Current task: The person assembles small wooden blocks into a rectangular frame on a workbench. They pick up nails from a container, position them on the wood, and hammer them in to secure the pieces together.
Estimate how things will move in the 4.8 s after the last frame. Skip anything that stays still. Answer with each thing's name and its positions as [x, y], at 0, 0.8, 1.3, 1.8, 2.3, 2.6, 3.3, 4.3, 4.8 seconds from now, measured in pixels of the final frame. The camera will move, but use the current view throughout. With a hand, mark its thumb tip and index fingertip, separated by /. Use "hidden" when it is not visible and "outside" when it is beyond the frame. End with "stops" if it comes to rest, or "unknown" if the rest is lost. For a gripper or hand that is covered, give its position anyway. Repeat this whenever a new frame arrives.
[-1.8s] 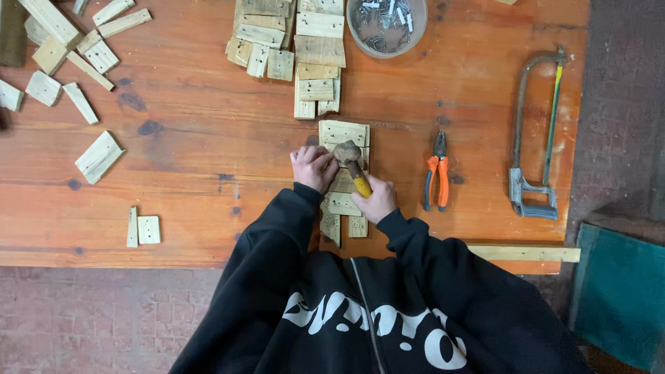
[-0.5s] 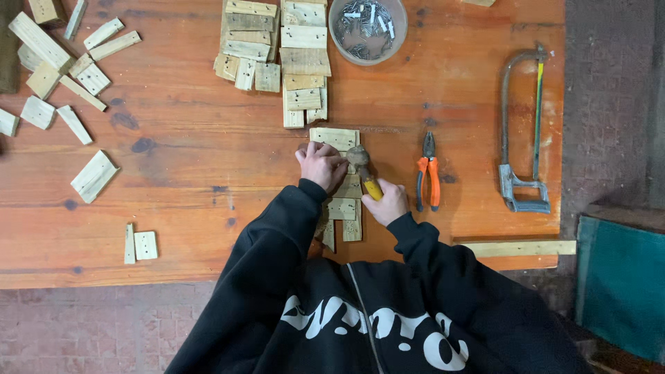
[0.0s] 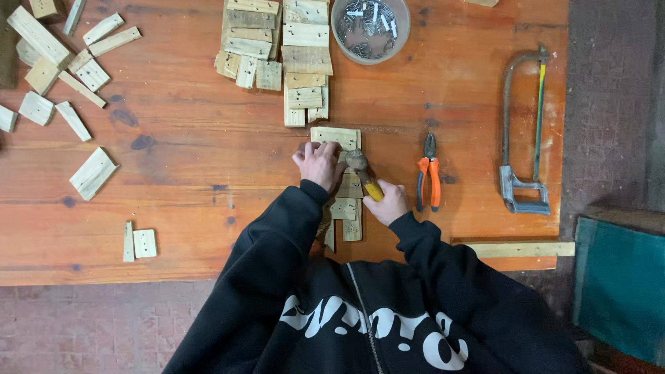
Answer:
ball-peen hammer with yellow handle: [366, 179] [379, 159] [372, 158] [357, 155] [346, 155] [367, 165] [359, 228] [350, 225] [351, 225]
left hand: [343, 165]/[337, 152] [349, 143]/[349, 145] [348, 140]/[347, 141] [321, 144]/[323, 141] [318, 145]/[319, 142] [317, 165]/[316, 160] [327, 214]/[328, 213] stops
right hand: [370, 197]/[378, 198] [378, 181]/[385, 181] [374, 177]/[381, 178] [359, 177]/[368, 177] [348, 177]/[355, 177] [366, 188]/[369, 188] [359, 249]/[362, 251] [352, 245]/[360, 243] [354, 244]/[362, 243]

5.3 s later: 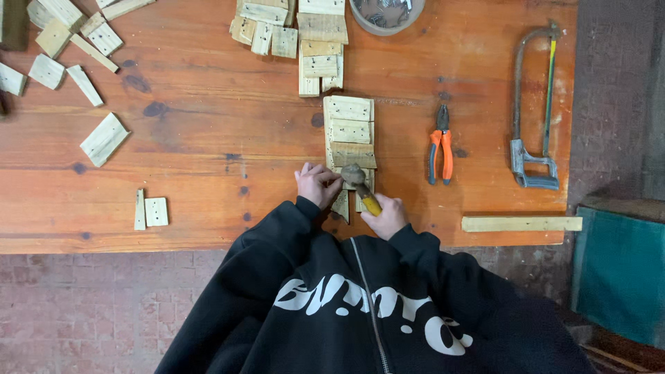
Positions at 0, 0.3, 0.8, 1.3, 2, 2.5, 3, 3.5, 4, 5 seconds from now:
ball-peen hammer with yellow handle: [364, 193] [374, 187] [366, 198] [371, 198] [381, 219] [438, 179] [470, 138] [471, 133] [472, 138] [472, 138]
left hand: [341, 180]/[341, 178] [341, 179]/[343, 178] [341, 179]/[342, 178] [343, 179]/[344, 179] [342, 180]/[342, 177] [422, 190]/[424, 186] [438, 188]/[443, 157] [452, 181]/[451, 159] [467, 205]/[470, 192] [473, 235]/[463, 226]
right hand: [363, 212]/[371, 207] [372, 206]/[380, 205] [369, 218]/[376, 217] [371, 215]/[378, 215] [378, 237]/[385, 237] [438, 198]/[445, 191] [471, 156]/[491, 139] [472, 149]/[489, 135] [478, 196]/[487, 182] [585, 251]/[588, 243]

